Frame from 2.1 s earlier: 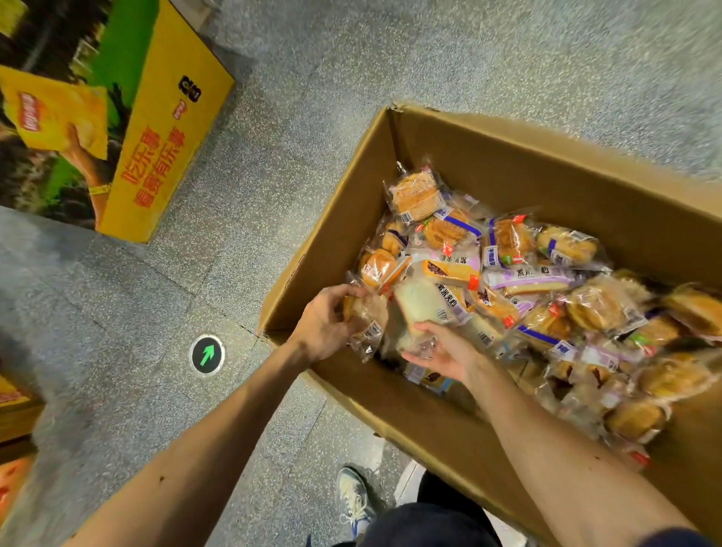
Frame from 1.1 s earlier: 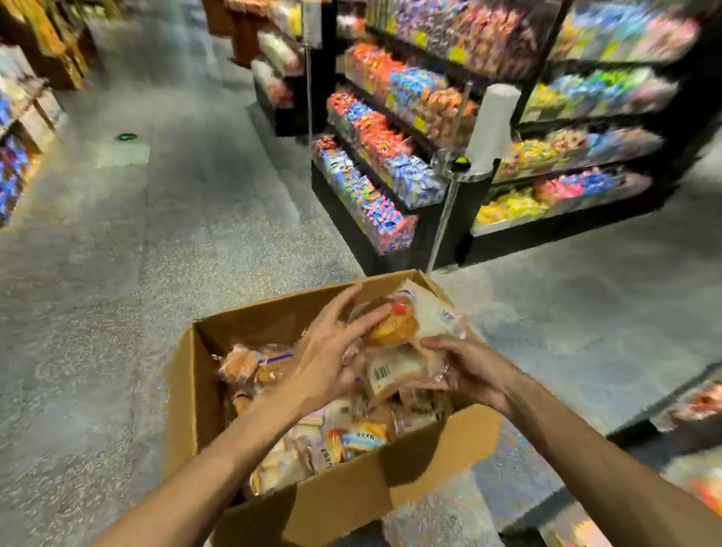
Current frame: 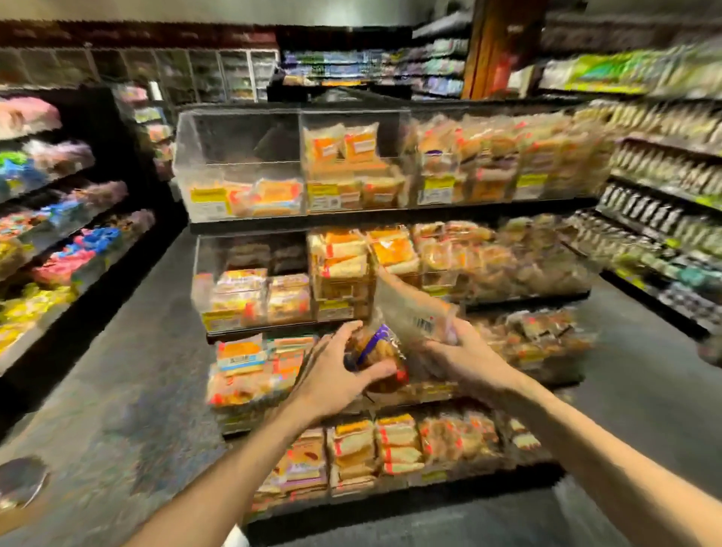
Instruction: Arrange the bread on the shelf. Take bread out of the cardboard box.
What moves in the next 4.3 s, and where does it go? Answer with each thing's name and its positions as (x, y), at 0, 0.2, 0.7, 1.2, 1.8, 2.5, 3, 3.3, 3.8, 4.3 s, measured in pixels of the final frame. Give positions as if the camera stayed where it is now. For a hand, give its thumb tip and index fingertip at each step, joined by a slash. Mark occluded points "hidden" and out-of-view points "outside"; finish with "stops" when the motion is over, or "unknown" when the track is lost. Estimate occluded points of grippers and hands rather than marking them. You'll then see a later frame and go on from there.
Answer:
round bun in clear wrapper with dark blue stripe: (378, 355) (456, 354) (532, 312) (588, 267) (606, 236) (579, 240) (581, 237) (577, 235) hidden hidden
white sandwich bread pack with lilac label: hidden hidden (589, 329) (632, 284) (675, 242) (660, 244) (642, 244) (640, 245) (663, 237) (640, 255)
white sandwich bread pack with lilac label: (413, 312) (507, 320) (599, 293) (641, 254) (684, 216) (661, 220) (641, 221) (639, 222) (665, 212) (636, 223)
left hand: (396, 365)/(368, 325) (478, 348)/(452, 346) (544, 291)/(535, 313) (579, 253)/(578, 262) (592, 235)/(605, 238) (576, 234)/(560, 252) (573, 254)/(583, 237) (574, 246)/(579, 228) (646, 235)/(644, 206) (626, 248)/(606, 226)
right hand: (421, 350)/(407, 327) (510, 347)/(500, 323) (602, 311)/(594, 293) (641, 265)/(632, 259) (687, 225)/(678, 224) (668, 227)/(653, 220) (648, 227)/(635, 221) (646, 228)/(633, 225) (669, 219)/(659, 218) (673, 218)/(613, 239)

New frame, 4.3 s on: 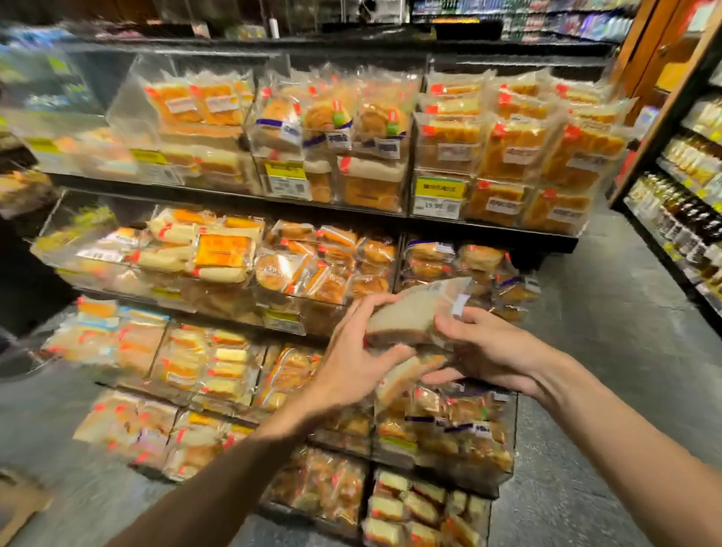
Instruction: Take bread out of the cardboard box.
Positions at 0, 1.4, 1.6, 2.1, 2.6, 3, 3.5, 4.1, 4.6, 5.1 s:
white sandwich bread pack with lilac label: (406, 376) (79, 269) (47, 264) (93, 243) (125, 268) (102, 258) stops
white sandwich bread pack with lilac label: (417, 312) (97, 238) (74, 231) (69, 221) (69, 220) (59, 210) (22, 212) (121, 228) (131, 239) (62, 219)
left hand: (414, 349)/(403, 298) (75, 275)/(79, 276) (39, 265)/(27, 259) (99, 233)/(99, 227) (113, 270)/(114, 264) (97, 231)/(92, 239) (54, 223)/(62, 220) (135, 235)/(136, 236) (140, 247)/(143, 248) outside
right hand: (436, 333)/(408, 324) (135, 259)/(135, 237) (112, 250)/(115, 233) (92, 234)/(105, 222) (89, 234)/(96, 221) (78, 224)/(89, 209) (53, 243)/(62, 221) (140, 251)/(149, 237) (144, 252)/(154, 248) outside/(4, 230)

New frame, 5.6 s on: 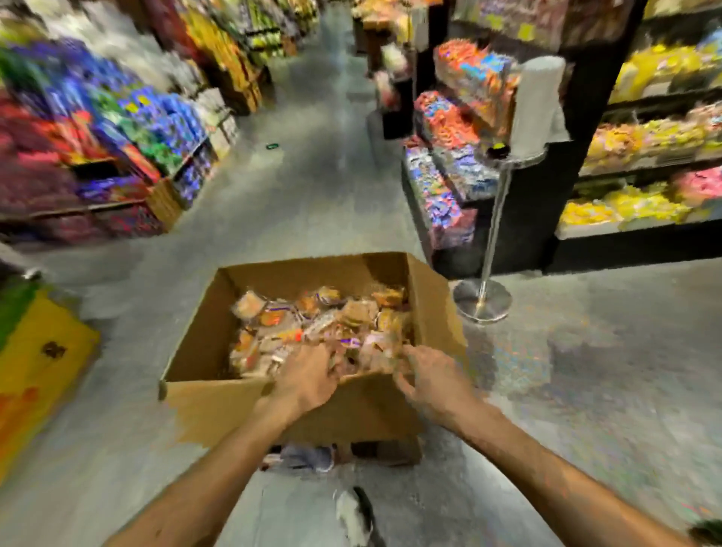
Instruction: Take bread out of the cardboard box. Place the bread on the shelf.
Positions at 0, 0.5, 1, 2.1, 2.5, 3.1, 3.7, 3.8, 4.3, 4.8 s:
yellow sandwich bread pack with light blue label: hidden (331, 385) (331, 385) (312, 345) (298, 331) (297, 344) (287, 303) (286, 295) (394, 310) hidden
sandwich bread pack with lilac label: hidden hidden hidden (339, 345) (313, 333) (306, 363) (289, 331) hidden hidden hidden
round bun in clear wrapper with dark blue stripe: (328, 295) (328, 295) (328, 295) (328, 295) (328, 295) (322, 298) (326, 284) (327, 277) (488, 331) hidden
left hand: (340, 361)/(343, 353) (295, 366)/(296, 365) (318, 381)/(330, 378) (317, 346)/(307, 347) (299, 315)/(310, 329) (296, 331)/(301, 343) (287, 284)/(283, 294) (289, 278)/(294, 287) (411, 287)/(420, 284) unknown
right hand: (393, 369)/(397, 349) (339, 355)/(348, 338) (369, 368)/(355, 353) (339, 346)/(338, 345) (311, 324)/(306, 318) (324, 304)/(321, 288) (321, 282)/(341, 279) (319, 275)/(345, 276) (475, 351)/(519, 358) unknown

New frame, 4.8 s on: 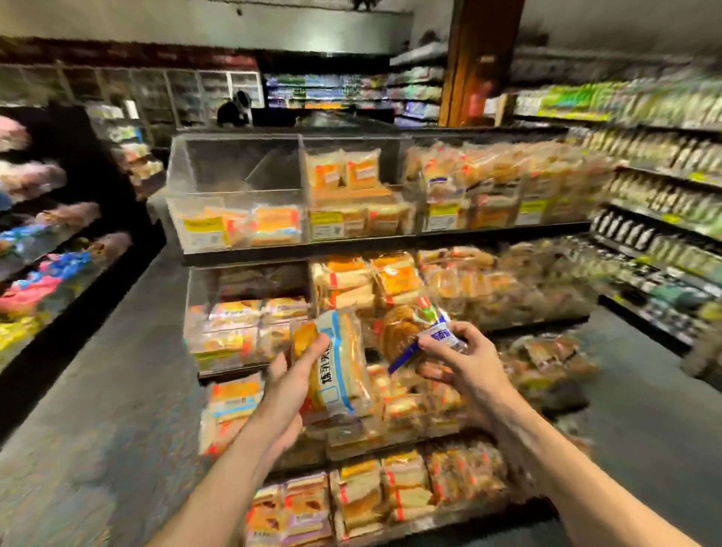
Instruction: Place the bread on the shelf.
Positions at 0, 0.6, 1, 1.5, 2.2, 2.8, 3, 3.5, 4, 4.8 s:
yellow sandwich bread pack with light blue label: (333, 367) (492, 322) (527, 291) (569, 276) (593, 270) (581, 271) (582, 268) (575, 261) (517, 275) (341, 335)
sandwich bread pack with lilac label: hidden hidden hidden hidden hidden hidden hidden (589, 287) (540, 280) (377, 322)
round bun in clear wrapper with dark blue stripe: (415, 334) (562, 316) (591, 285) (620, 243) (588, 249) (586, 246) (582, 247) (594, 238) (594, 238) hidden
left hand: (329, 336)/(320, 338) (498, 297)/(477, 305) (532, 268)/(506, 279) (570, 261)/(552, 266) (591, 258)/(573, 262) (576, 261)/(566, 263) (580, 256)/(566, 260) (575, 248)/(557, 255) (516, 260)/(501, 272) (346, 328)/(336, 332)
right hand: (420, 344)/(431, 331) (567, 320)/(570, 322) (601, 282)/(608, 289) (613, 240)/(625, 247) (590, 246)/(591, 245) (580, 251)/(588, 256) (576, 245)/(575, 254) (583, 244)/(573, 260) (541, 259)/(533, 267) (386, 315)/(378, 315)

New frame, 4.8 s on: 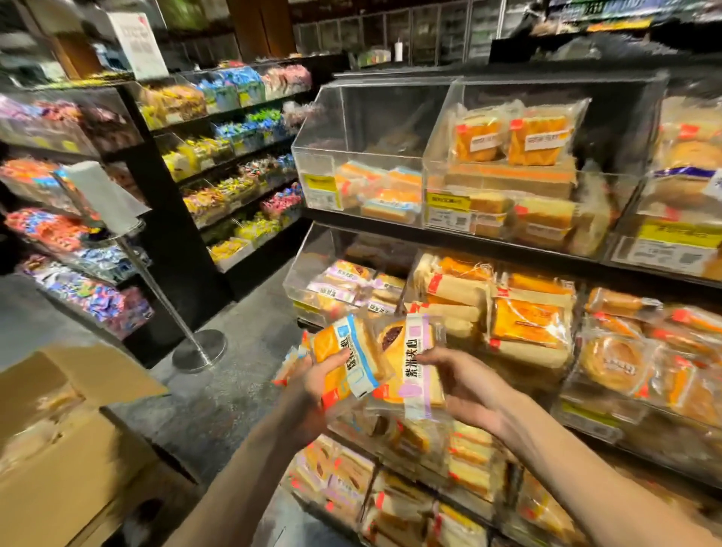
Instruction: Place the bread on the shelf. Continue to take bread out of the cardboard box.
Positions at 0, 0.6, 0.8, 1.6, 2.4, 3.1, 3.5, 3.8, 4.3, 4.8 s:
yellow sandwich bread pack with light blue label: (347, 360) (292, 292) (291, 274) (287, 244) (292, 133) (362, 142) (364, 164) (351, 166) stops
sandwich bread pack with lilac label: (411, 364) (361, 288) (353, 271) (339, 294) (315, 295) stops
left hand: (352, 356)/(354, 351) (292, 285)/(295, 281) (290, 266)/(294, 263) (282, 234)/(289, 233) (281, 136)/(282, 99) (350, 149)/(354, 138) (350, 163)/(360, 161) (347, 137)/(353, 140) (142, 224)/(137, 214) outside
right hand: (415, 364)/(401, 359) (364, 274)/(358, 278) (356, 268)/(355, 268) (340, 273)/(345, 284) (294, 124)/(296, 128) (365, 146)/(368, 147) (359, 156)/(368, 161) (357, 141)/(360, 143) (154, 216)/(163, 210) outside/(4, 421)

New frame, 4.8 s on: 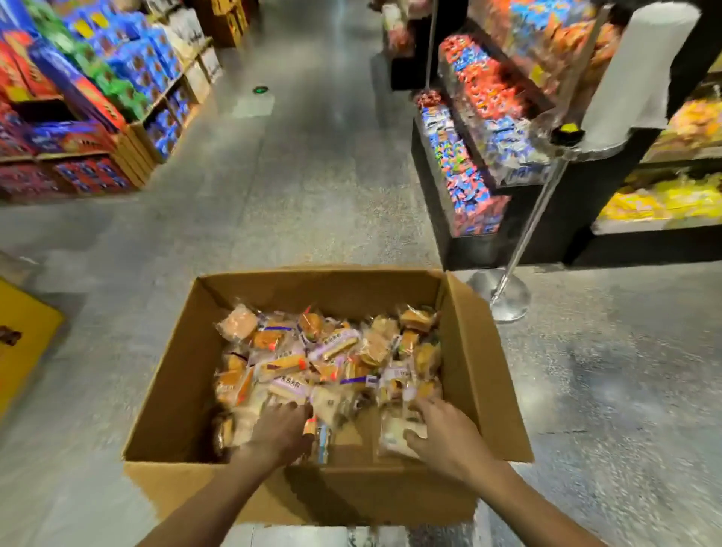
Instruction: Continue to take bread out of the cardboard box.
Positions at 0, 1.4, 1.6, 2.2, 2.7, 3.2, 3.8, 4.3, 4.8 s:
round bun in clear wrapper with dark blue stripe: (359, 373) (346, 364) (345, 360) (491, 397) hidden hidden hidden hidden hidden
blue-striped wrapped bun bunched with a white bread pack: (272, 336) (267, 332) (274, 340) (416, 349) hidden hidden hidden hidden hidden
left hand: (318, 434)/(313, 410) (281, 374)/(283, 356) (284, 385)/(287, 359) (407, 378)/(402, 367) outside unknown
right hand: (404, 427)/(408, 396) (353, 376)/(359, 341) (351, 381)/(362, 337) (485, 405)/(490, 390) unknown

